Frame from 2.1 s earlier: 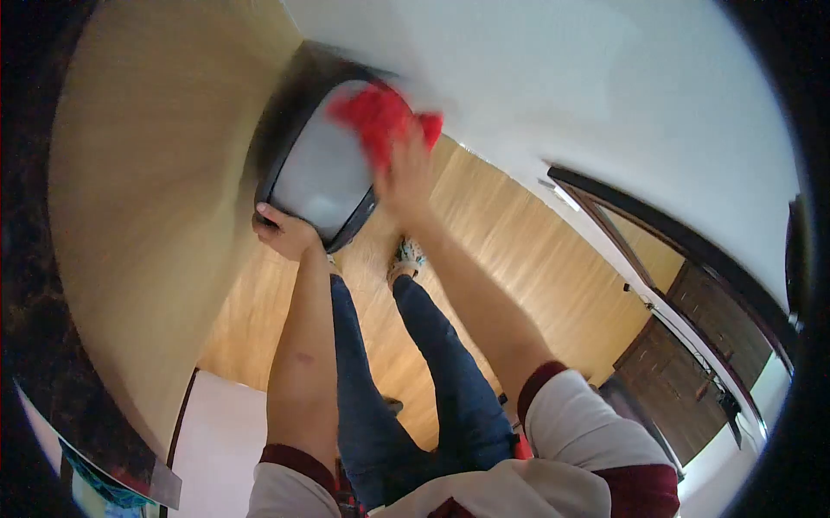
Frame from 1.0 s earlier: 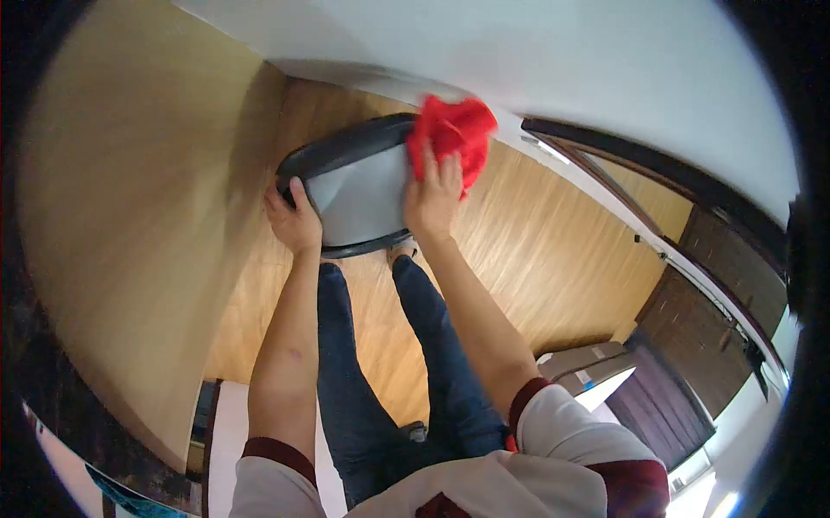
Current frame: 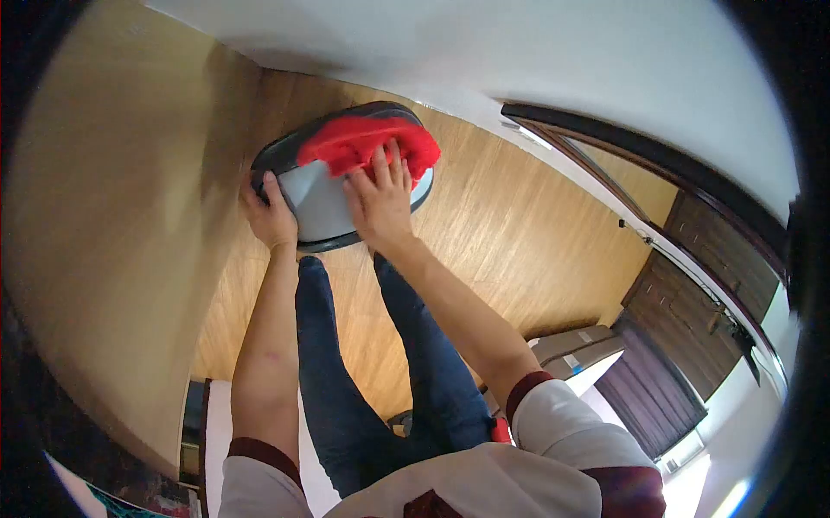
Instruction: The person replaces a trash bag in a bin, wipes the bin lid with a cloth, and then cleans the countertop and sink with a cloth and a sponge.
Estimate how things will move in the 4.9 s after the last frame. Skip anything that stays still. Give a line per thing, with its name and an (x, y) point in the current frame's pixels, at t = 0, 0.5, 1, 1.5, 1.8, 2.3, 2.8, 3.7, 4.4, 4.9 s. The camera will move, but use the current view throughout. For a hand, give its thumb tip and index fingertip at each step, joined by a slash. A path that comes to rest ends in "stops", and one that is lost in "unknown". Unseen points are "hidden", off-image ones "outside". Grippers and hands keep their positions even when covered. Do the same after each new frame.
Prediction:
black trash bin with gray swing lid: (340, 181) (348, 178) (341, 184) (357, 182) (358, 182) (362, 182) (359, 177) (359, 177) (359, 177) (349, 179)
red cloth: (370, 145) (471, 188) (382, 108) (372, 108) (308, 128) (450, 191) (370, 276) (298, 176) (281, 178) (306, 265)
left hand: (267, 172)/(246, 170) (269, 174)/(249, 173) (266, 176)/(244, 174) (286, 164)/(262, 162) (288, 164)/(267, 159) (285, 167)/(265, 164) (340, 288)/(319, 261) (339, 171)/(320, 142) (347, 151)/(331, 122) (272, 254)/(275, 244)
right hand: (357, 179)/(355, 153) (459, 220)/(475, 199) (347, 125)/(359, 104) (368, 104)/(378, 108) (304, 137)/(316, 132) (455, 190)/(448, 175) (376, 305)/(359, 283) (377, 187)/(383, 152) (376, 185)/(384, 150) (373, 190)/(380, 157)

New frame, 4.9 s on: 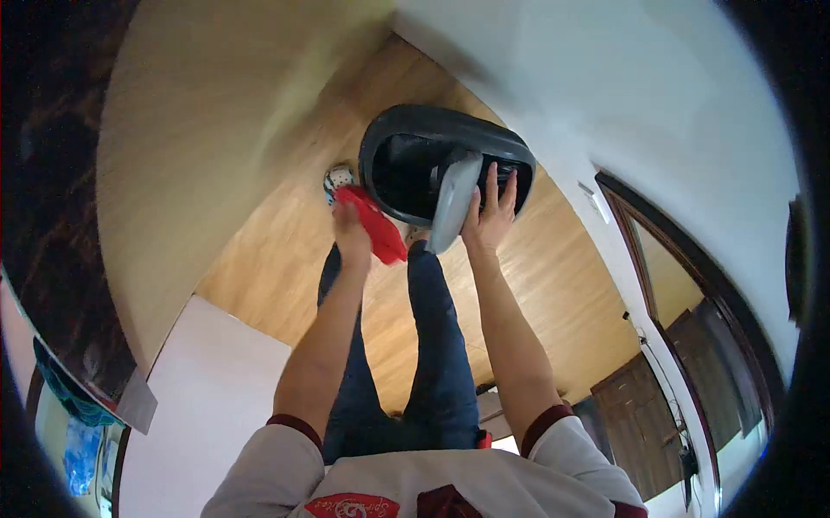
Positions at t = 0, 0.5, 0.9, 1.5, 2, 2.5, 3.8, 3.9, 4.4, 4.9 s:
black trash bin with gray swing lid: (445, 168) (444, 169) (446, 167) (441, 168) (435, 169) (430, 169) (469, 148) (451, 160) hidden hidden
red cloth: (372, 224) (386, 109) (372, 112) (385, 188) (395, 212) (356, 181) (480, 173) (484, 144) hidden (116, 37)
left hand: (346, 199)/(350, 192) (370, 123)/(368, 117) (375, 115)/(373, 111) (390, 229)/(392, 208) (409, 216)/(394, 197) (378, 213)/(362, 199) (293, 353)/(296, 349) (296, 357)/(297, 352) (254, 405)/(250, 389) (117, 477)/(104, 466)
right hand: (475, 188)/(492, 164) (418, 199)/(455, 159) (415, 196)/(452, 156) (416, 194)/(448, 157) (415, 193)/(446, 157) (416, 193)/(449, 160) (472, 141)/(476, 128) (465, 104)/(467, 101) unknown

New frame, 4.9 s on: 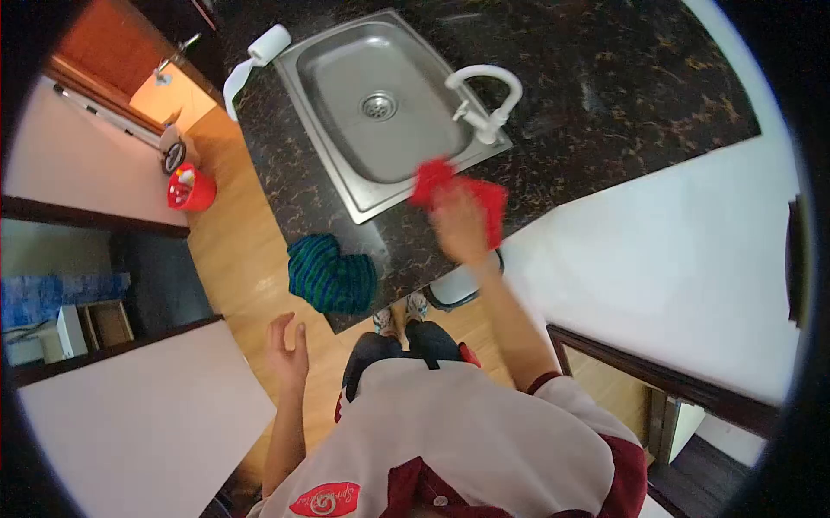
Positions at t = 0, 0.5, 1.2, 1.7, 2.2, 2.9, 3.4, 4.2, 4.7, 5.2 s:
red cloth: (460, 199) (401, 224) (339, 254) (329, 166) (308, 126) (308, 126) (294, 120) (376, 17) (334, 29) (340, 30)
green and blue striped cloth: (331, 275) (250, 319) (205, 335) (200, 272) (166, 267) (156, 172) (171, 147) (185, 122) (255, 45) (215, 48)
toilet paper roll: (268, 45) (268, 45) (268, 45) (268, 45) (261, 40) (249, 26) stops
dark brown wooden door: (182, 45) (182, 45) (182, 45) (182, 45) (182, 45) (182, 45) (182, 45) (182, 45) (182, 45) outside
left hand: (304, 327)/(291, 315) (251, 338)/(238, 329) (195, 339)/(196, 334) (182, 271)/(179, 265) (154, 254)/(153, 261) (145, 162)/(146, 165) (170, 130)/(173, 134) (177, 112)/(172, 113) (244, 37)/(241, 32) (207, 38)/(205, 35)
right hand: (440, 216)/(444, 196) (379, 248)/(374, 228) (297, 265)/(298, 245) (265, 164)/(282, 151) (255, 45)/(260, 29) (240, 15)/(259, 8) (258, 107)/(275, 90) (357, 9)/(366, 6) (318, 25)/(329, 12) (262, 22)/(278, 2)

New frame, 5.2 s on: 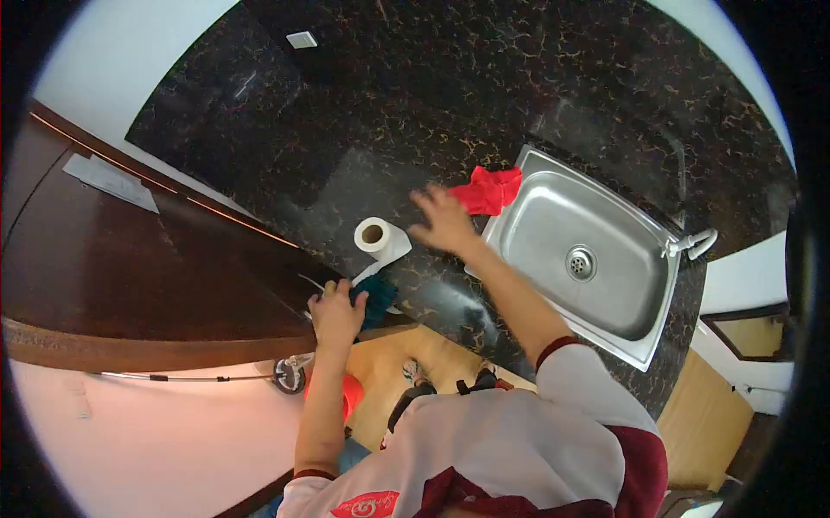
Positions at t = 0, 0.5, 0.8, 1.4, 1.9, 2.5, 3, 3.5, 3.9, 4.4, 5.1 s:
red cloth: (485, 192) (485, 192) (485, 192) (485, 192) (379, 198) (402, 222) (407, 183) (306, 169) (461, 145) (441, 141) (497, 209)
green and blue striped cloth: (375, 298) (294, 385) (246, 408) (227, 404) (275, 382) (320, 262) (381, 252) (370, 252) stops
toilet paper roll: (376, 237) (418, 256) (622, 379) (608, 382) stops
dark brown wooden door: (156, 265) (166, 315) (175, 321) (186, 298) (208, 259) stops
left hand: (363, 294)/(348, 289) (278, 379)/(267, 372) (232, 395)/(224, 393) (214, 397)/(207, 396) (260, 372)/(255, 369) (297, 258)/(295, 250) (352, 264)/(360, 257) (301, 234)/(308, 231) (254, 200)/(257, 198) (271, 183)/(277, 185) (262, 172)/(273, 176)
right hand: (416, 231)/(416, 193) (409, 270)/(417, 242) (613, 364)/(641, 374) (501, 240)/(534, 225) (368, 201)/(379, 181) (401, 218)/(400, 194) (395, 175)/(398, 154) (300, 165)/(302, 151) (424, 136)/(434, 132) (419, 139)/(425, 129) (472, 196)/(488, 187)

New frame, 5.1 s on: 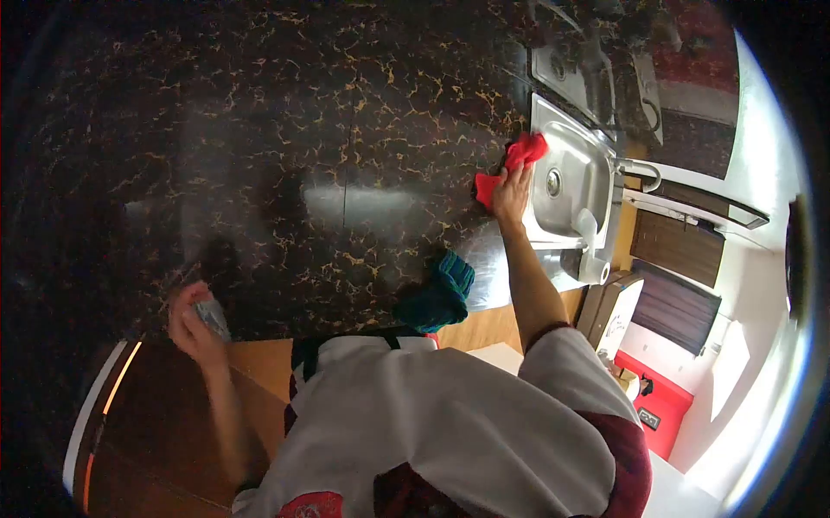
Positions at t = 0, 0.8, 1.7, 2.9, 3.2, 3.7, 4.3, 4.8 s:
red cloth: (511, 168) (503, 179) (511, 257) (404, 277) (180, 267) (109, 217) (135, 119) (311, 205)
green and blue striped cloth: (437, 294) (437, 294) (573, 260) (566, 254) (526, 217) (505, 200) stops
left hand: (182, 302)/(195, 283) (421, 349)/(425, 335) (522, 263)/(525, 239) (420, 275)/(418, 249) (195, 247)/(173, 239) (120, 195)/(109, 163) (154, 96)/(140, 76) (328, 211)/(335, 177)
right hand: (504, 170)/(521, 159) (512, 170)/(507, 152) (571, 271)/(578, 268) (572, 258)/(577, 254) (537, 229)/(544, 216) (500, 217)/(509, 204) stops

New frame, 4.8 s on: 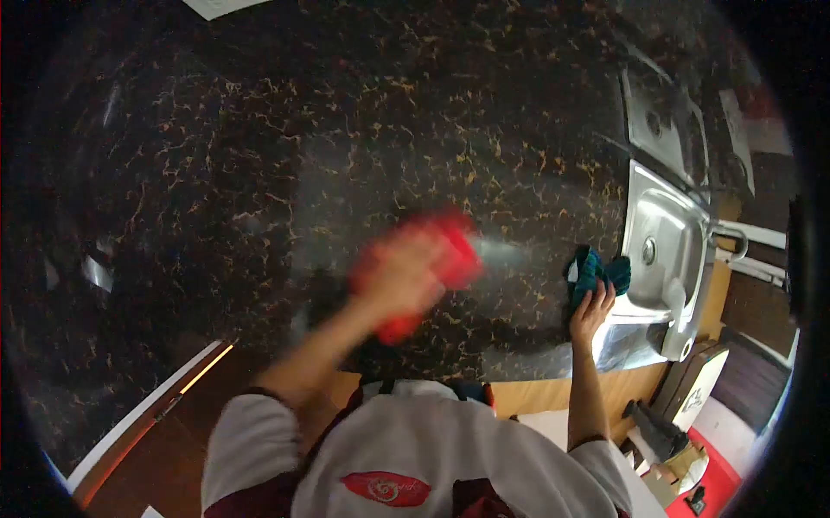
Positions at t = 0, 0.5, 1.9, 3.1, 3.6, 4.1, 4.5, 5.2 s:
red cloth: (418, 269) (387, 329) (564, 213) (630, 266) (579, 326) (601, 339) (688, 340) (708, 267)
green and blue striped cloth: (598, 276) (596, 276) (644, 329) (652, 336) (652, 376) (670, 371) (610, 432) (581, 457)
toilet paper roll: (678, 344) (678, 344) (678, 344) (678, 344) (678, 344) (684, 355) (625, 429) (599, 451)
left hand: (433, 275)/(442, 246) (393, 342)/(405, 320) (578, 225)/(585, 202) (641, 268)/(650, 241) (584, 325)/(602, 301) (610, 327)/(616, 310) (687, 346)/(699, 335) (711, 272)/(717, 260)
right hand: (591, 292)/(601, 279) (590, 292)/(601, 279) (634, 339)/(642, 331) (640, 344)/(649, 338) (667, 367)/(675, 360) (682, 367)/(688, 361) (626, 432)/(624, 433) (600, 454)/(600, 457)

